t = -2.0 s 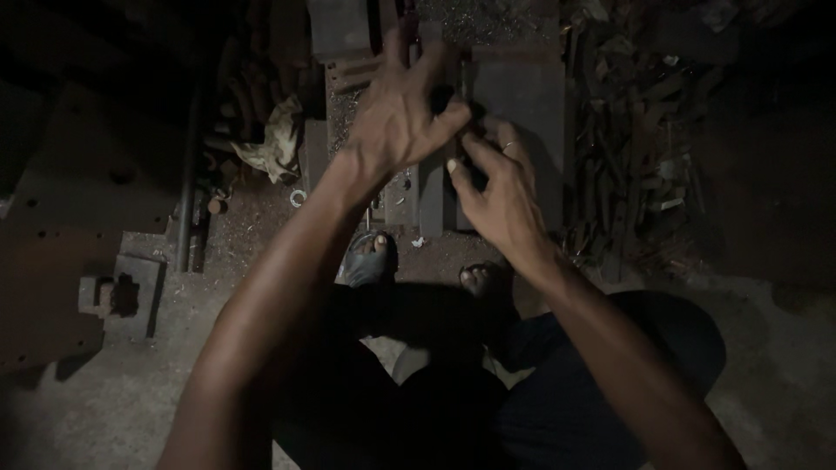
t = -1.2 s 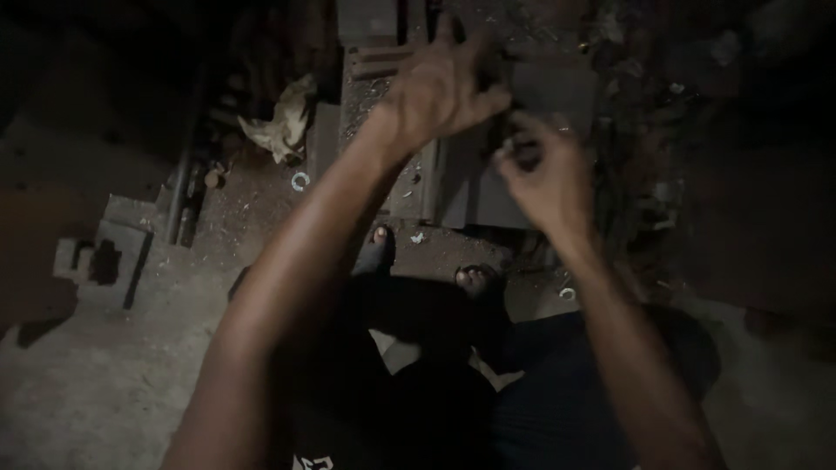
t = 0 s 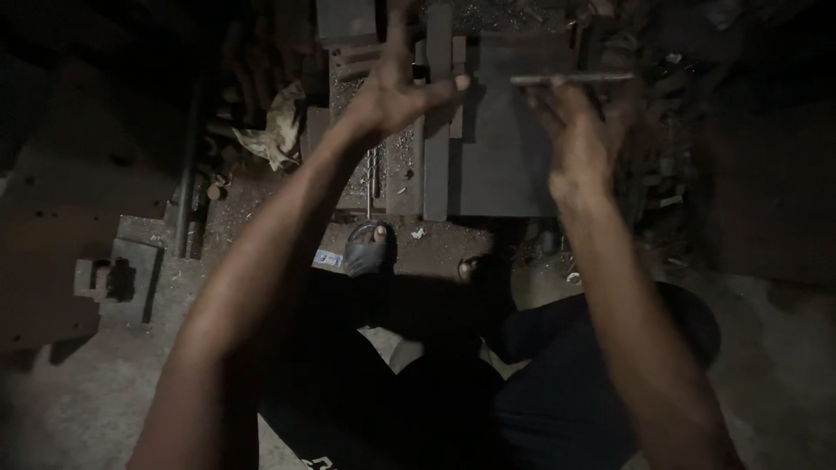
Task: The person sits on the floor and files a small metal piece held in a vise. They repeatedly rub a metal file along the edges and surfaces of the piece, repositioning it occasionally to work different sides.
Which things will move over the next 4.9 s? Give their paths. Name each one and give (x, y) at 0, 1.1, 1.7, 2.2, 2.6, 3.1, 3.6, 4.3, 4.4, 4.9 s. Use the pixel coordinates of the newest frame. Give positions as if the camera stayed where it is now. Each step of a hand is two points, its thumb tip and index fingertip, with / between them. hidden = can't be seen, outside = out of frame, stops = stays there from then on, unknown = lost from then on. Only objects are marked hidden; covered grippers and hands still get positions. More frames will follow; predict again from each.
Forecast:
short round steel rod: (572, 78) (572, 77) (536, 114) (530, 162) (484, 194) (524, 171) (478, 159) (470, 158) stops
flat rusty metal bar: (458, 87) (458, 91) (461, 101) (467, 154) (469, 167) (464, 162) (464, 157) (459, 155) stops
left hand: (467, 94)/outside (462, 96)/(431, 5) (464, 107)/(454, 43) (464, 163)/(446, 80) (458, 170)/(453, 91) (463, 160)/(459, 98) (463, 212)/(466, 109) (460, 209)/(474, 97) (466, 202)/(478, 93) (466, 193)/(475, 90)
right hand: (551, 84)/(609, 56) (585, 79)/(579, 72) (552, 114)/(552, 101) (496, 184)/(509, 140) (463, 218)/(468, 172) (501, 173)/(505, 129) (479, 167)/(494, 107) (466, 179)/(473, 127) (467, 186)/(472, 134) (461, 206)/(473, 132)

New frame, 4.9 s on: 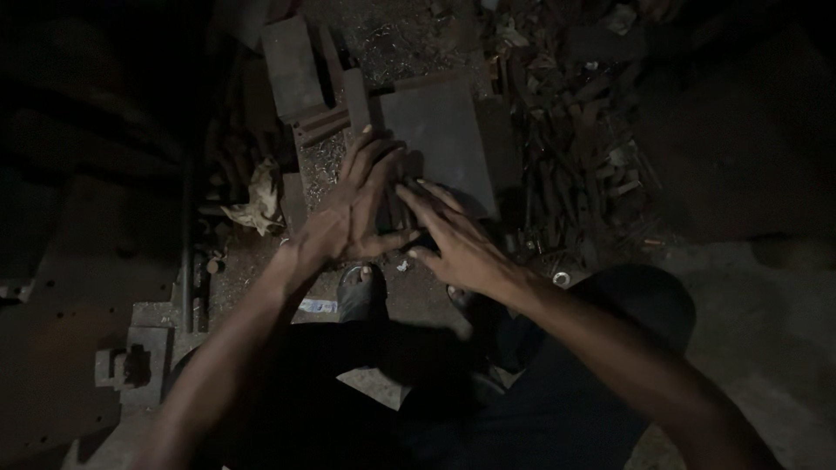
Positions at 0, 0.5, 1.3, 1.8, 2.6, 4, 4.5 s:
left hand: (413, 243)/(400, 148) (413, 245)/(397, 147) (404, 270)/(389, 146) (406, 263)/(386, 145) (404, 253)/(394, 146) (396, 241)/(389, 153) (409, 188)/(422, 134)
right hand: (413, 254)/(407, 186) (427, 243)/(413, 170) (413, 246)/(415, 178) (412, 247)/(427, 169) (416, 239)/(415, 172) (414, 246)/(377, 190) (404, 255)/(380, 203)

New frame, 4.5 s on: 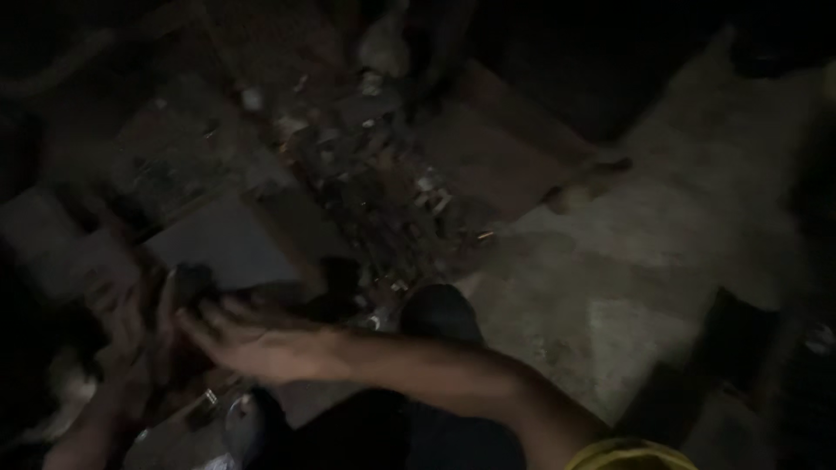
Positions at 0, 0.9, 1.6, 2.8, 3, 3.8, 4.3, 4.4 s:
short round steel rod: hidden (202, 340) (215, 332) (215, 335) (216, 333) (209, 321) stops
flat rusty metal bar: hidden hidden hidden (207, 344) (205, 343) (193, 331) (196, 320) (195, 320)
left hand: (241, 286)/(231, 233) (249, 360)/(167, 281) (248, 364)/(173, 279) (249, 386)/(171, 278) (240, 398)/(174, 276) (221, 379)/(158, 266) (218, 361)/(153, 261) (218, 361)/(152, 261)
right hand: (259, 353)/(210, 317) (208, 332)/(187, 304) (212, 318)/(200, 296) (206, 303)/(195, 289) (234, 298)/(212, 263) (259, 367)/(200, 274) (261, 362)/(194, 276) (262, 361)/(196, 276)

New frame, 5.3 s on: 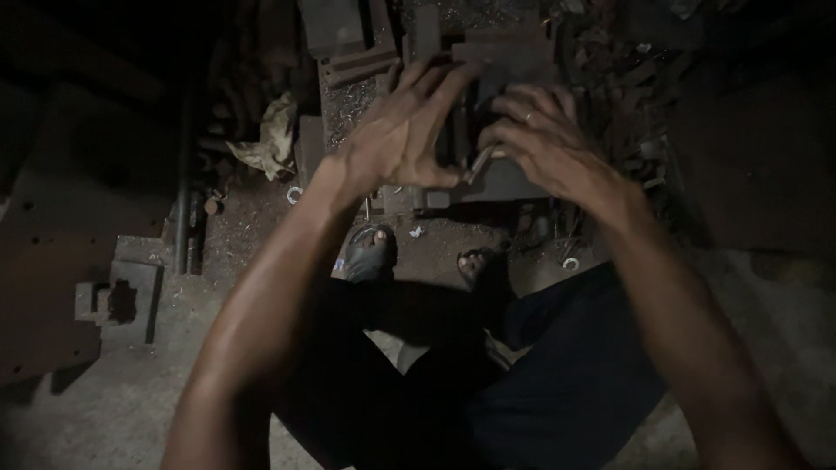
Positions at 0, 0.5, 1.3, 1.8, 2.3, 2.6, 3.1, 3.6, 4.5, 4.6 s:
short round steel rod: (489, 154) (537, 94) (515, 115) (504, 118) (496, 132) (470, 152) (469, 143) (467, 133) stops
left hand: (459, 178)/(472, 61) (465, 181)/(473, 62) (461, 183)/(466, 54) (467, 177)/(466, 54) (466, 176)/(465, 50) (461, 176)/(465, 50) (461, 177)/(461, 54) (466, 185)/(465, 51) (478, 185)/(474, 57) (477, 185)/(473, 57)
right hand: (499, 157)/(485, 143) (551, 106)/(547, 87) (520, 122)/(514, 106) (508, 128)/(501, 107) (487, 137)/(491, 111) (476, 163)/(471, 121) (472, 199)/(477, 99) (467, 192)/(498, 78) (467, 180)/(495, 82) (467, 181)/(496, 81)

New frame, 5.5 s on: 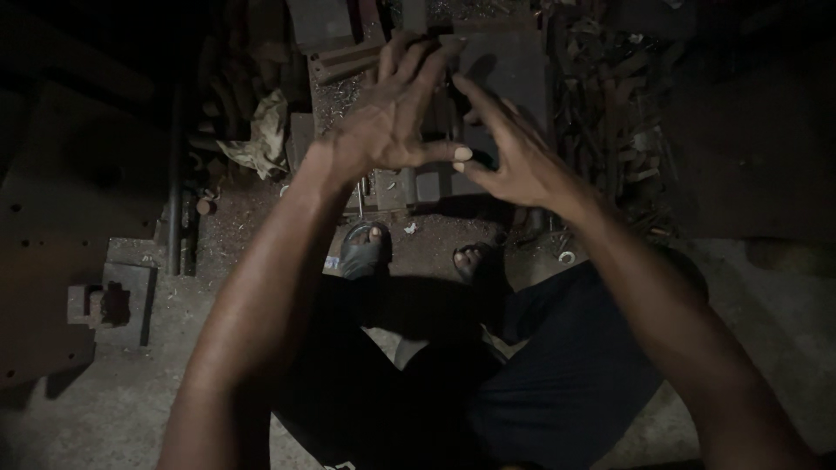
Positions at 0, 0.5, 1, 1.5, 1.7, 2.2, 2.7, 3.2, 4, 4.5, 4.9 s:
short round steel rod: (456, 120) (456, 118) (462, 117) (485, 96) (498, 88) (490, 105) (490, 107) (452, 128) (453, 91) stops
left hand: (468, 170)/(457, 42) (465, 176)/(456, 41) (462, 177)/(453, 44) (465, 170)/(455, 41) (462, 169)/(454, 43) (458, 165)/(456, 45) (461, 153)/(456, 45) (446, 126)/(462, 65) (463, 144)/(457, 52) (457, 143)/(461, 62) (454, 139)/(455, 82)
right hand: (459, 174)/(466, 78) (450, 178)/(469, 74) (469, 168)/(474, 74) (498, 136)/(496, 79) (512, 119)/(508, 86) (513, 106)/(499, 99) (487, 117)/(488, 95) (454, 162)/(453, 107) (551, 64)/(581, 35) (719, 37)/(709, 27) (684, 174)/(686, 163)

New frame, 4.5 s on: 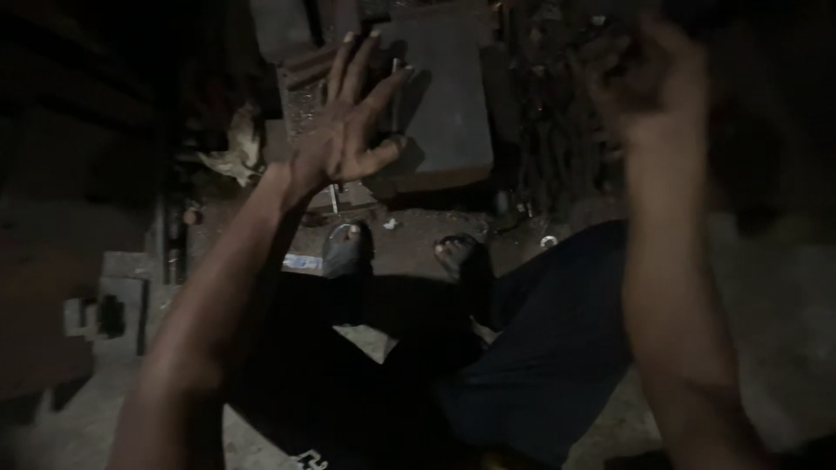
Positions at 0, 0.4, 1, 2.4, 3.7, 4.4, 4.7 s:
short round steel rod: (396, 99) (400, 99) (410, 88) (403, 82) (407, 83) (430, 96) (441, 92)
left hand: (405, 148)/(403, 70) (402, 145)/(401, 89) (410, 135)/(403, 75) (415, 147)/(382, 24) (390, 156)/(370, 31) (397, 155)/(375, 37) (395, 154)/(368, 39)
right hand: (651, 23)/(643, 14) (655, 160)/(658, 149) (538, 231)/(536, 218) (551, 96)/(556, 54) (428, 104)/(426, 75) (446, 126)/(440, 87) (453, 106)/(448, 84)

